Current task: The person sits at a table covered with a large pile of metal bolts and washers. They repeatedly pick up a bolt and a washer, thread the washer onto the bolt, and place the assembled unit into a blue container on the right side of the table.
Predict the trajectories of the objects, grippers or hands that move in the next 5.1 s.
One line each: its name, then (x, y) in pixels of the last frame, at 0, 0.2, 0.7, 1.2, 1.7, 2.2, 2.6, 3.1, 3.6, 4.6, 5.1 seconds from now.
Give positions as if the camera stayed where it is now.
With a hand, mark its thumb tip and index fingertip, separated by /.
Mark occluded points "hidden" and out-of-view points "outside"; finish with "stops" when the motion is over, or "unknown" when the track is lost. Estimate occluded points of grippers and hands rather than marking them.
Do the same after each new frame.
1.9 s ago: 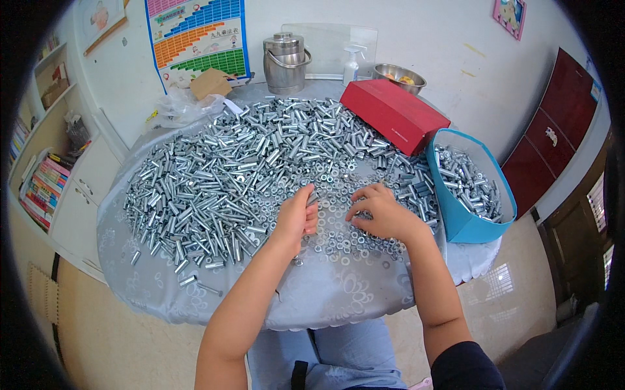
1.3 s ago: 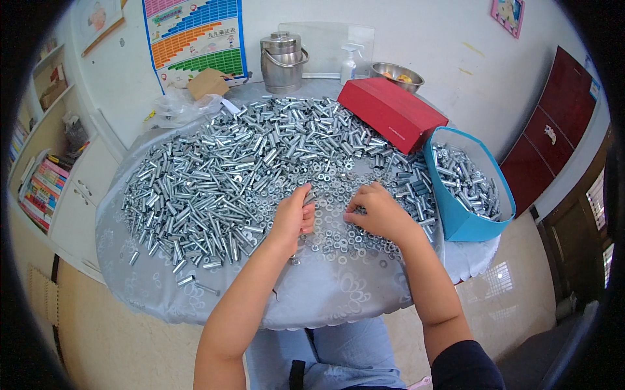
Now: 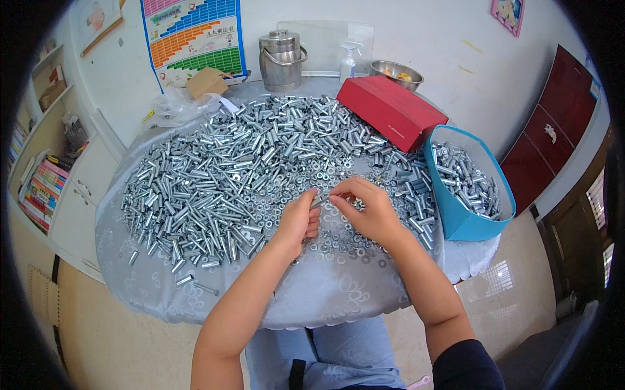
right hand: (336, 201)/(336, 194) (335, 203)/(336, 195) (334, 201)/(335, 192) (334, 202)/(335, 195) (333, 201)/(332, 191) (332, 238)/(329, 229) (340, 239)/(333, 234) (336, 215)/(334, 205) (337, 202)/(333, 191) (335, 205)/(338, 198) (335, 213)/(329, 199)

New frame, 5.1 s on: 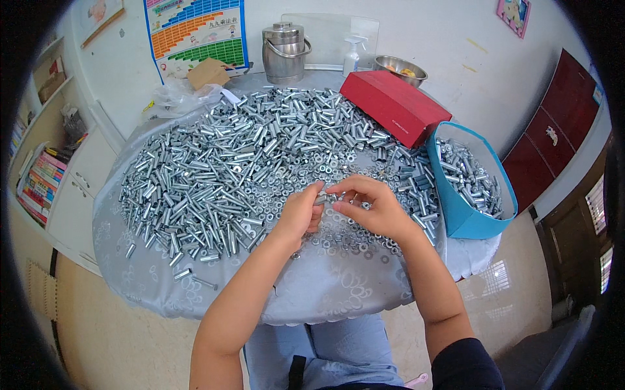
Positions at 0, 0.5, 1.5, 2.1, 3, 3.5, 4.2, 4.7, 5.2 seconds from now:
left hand: (319, 181)/(309, 208) (317, 180)/(308, 208) (322, 182)/(313, 207) (321, 184)/(312, 207) (319, 182)/(318, 208) (323, 185)/(319, 219) (314, 187)/(310, 213) (294, 178)/(306, 193) (317, 181)/(311, 191)
right hand: (338, 207)/(333, 192) (339, 205)/(335, 188) (340, 205)/(341, 192) (336, 206)/(341, 195) (339, 202)/(341, 199) (339, 206)/(341, 206) (327, 209)/(335, 214) (461, 146)/(441, 135) (395, 151)/(394, 152)

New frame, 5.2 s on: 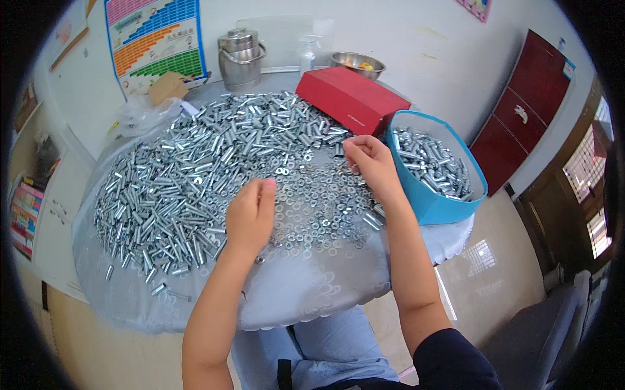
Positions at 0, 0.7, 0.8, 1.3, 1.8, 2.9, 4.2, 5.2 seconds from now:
steel anchor sleeve: hidden hidden hidden (308, 193) (302, 196) (279, 191) (284, 197) (262, 193)
steel bolt: hidden hidden hidden hidden hidden (259, 179) (284, 198) (266, 189)
left hand: (271, 184)/(268, 195) (210, 173)/(212, 172) (206, 175)/(208, 172) (207, 222)/(218, 208) (217, 219)/(219, 210) (265, 182)/(262, 173) (277, 179)/(286, 204) (259, 179)/(258, 204)
right hand: (349, 146)/(349, 147) (369, 184)/(363, 179) (368, 184)/(363, 178) (309, 202)/(307, 192) (307, 202)/(298, 191) (292, 204)/(288, 184) (297, 189)/(289, 183) (298, 217)/(293, 209)

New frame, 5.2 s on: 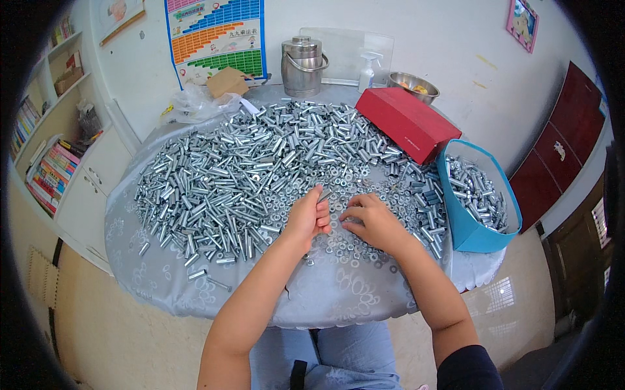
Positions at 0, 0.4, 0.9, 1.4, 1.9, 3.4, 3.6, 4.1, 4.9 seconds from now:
steel anchor sleeve: (320, 199) (323, 202) (324, 201) (329, 204) (332, 205) (322, 199) (321, 201) (323, 202) (330, 203)
steel bolt: (324, 196) (327, 199) (328, 198) (334, 202) (338, 202) (326, 197) (326, 198) (327, 200) (335, 201)
right hand: (348, 227)/(345, 219) (346, 226)/(346, 217) (347, 226)/(348, 218) (344, 228)/(348, 218) (354, 201)/(353, 191) (349, 214)/(355, 207) (349, 213)/(354, 208) (352, 205)/(355, 205) (354, 203)/(356, 197)

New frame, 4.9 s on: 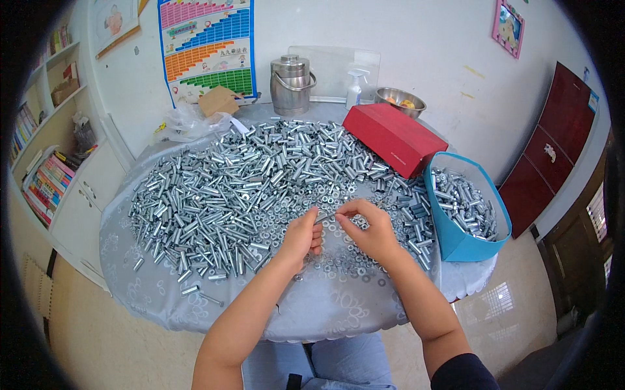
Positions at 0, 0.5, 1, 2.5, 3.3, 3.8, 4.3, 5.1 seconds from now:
steel anchor sleeve: (318, 220) (320, 219) (312, 215) (325, 220) (325, 222) (329, 225) stops
steel bolt: (323, 218) (324, 217) (315, 213) (327, 220) (327, 222) (330, 225) stops
steel hex nut: hidden hidden hidden (338, 219) (336, 220) (339, 224) stops
left hand: (315, 206)/(313, 229) (316, 205)/(309, 229) (307, 202)/(306, 226) (315, 206)/(321, 230) (314, 206)/(319, 232) stops
right hand: (341, 220)/(343, 213) (339, 216)/(336, 212) (354, 233)/(353, 226) (338, 222)/(340, 216) (337, 227)/(340, 220) (338, 228)/(342, 227) (336, 242)/(341, 236) (334, 235)/(338, 229)

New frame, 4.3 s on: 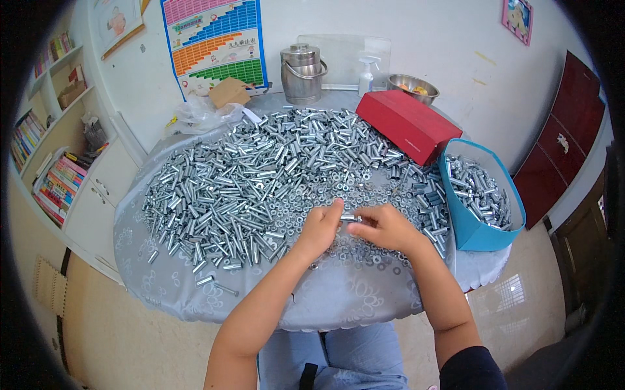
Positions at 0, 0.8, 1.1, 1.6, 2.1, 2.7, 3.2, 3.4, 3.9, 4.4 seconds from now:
steel anchor sleeve: (347, 217) (345, 214) (345, 214) (347, 216) (344, 214) (347, 213) (348, 214) (354, 199) hidden hidden
steel bolt: (349, 217) (347, 214) (347, 214) (348, 216) (345, 214) (348, 213) (348, 214) (354, 199) hidden hidden
left hand: (339, 200)/(336, 228) (338, 197)/(337, 223) (335, 196)/(337, 224) (340, 198)/(338, 228) (337, 195)/(334, 226) (338, 197)/(338, 227) (341, 197)/(337, 225) (328, 191)/(329, 221) (315, 181)/(323, 217) (308, 179)/(316, 198)
right hand: (351, 229)/(356, 224) (349, 223)/(353, 216) (349, 222)/(354, 215) (352, 217)/(360, 221) (352, 218)/(361, 224) (353, 210)/(361, 224) (352, 210)/(363, 231) (366, 189)/(378, 213) (465, 156)/(449, 154) (414, 186)/(417, 184)

